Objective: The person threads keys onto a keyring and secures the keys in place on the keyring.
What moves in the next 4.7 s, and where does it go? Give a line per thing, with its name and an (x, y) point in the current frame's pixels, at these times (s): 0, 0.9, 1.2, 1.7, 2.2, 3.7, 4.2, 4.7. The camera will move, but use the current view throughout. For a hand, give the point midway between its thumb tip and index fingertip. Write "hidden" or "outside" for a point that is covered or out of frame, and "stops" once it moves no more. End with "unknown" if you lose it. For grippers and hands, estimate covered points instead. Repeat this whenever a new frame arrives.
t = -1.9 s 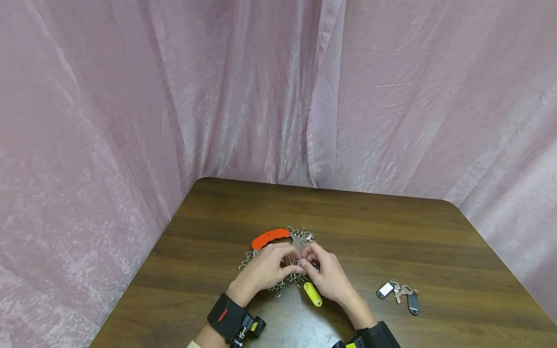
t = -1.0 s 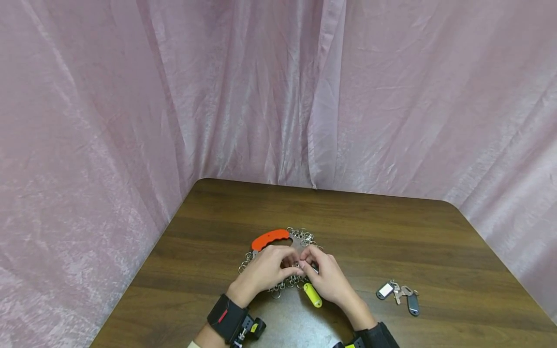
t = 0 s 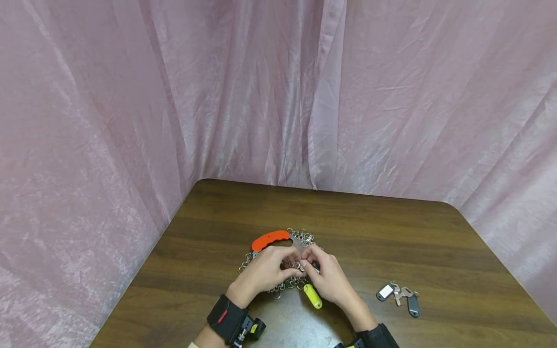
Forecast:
key with black tag and white label: (302, 268) (301, 268) (302, 267) (301, 267) (307, 279) (313, 288) stops
left hand: (299, 268) (298, 269) (300, 267) (299, 267) (297, 270) (297, 254) (298, 254) unknown
right hand: (298, 260) (298, 262) (299, 259) (298, 261) (298, 266) (305, 247) (306, 247) unknown

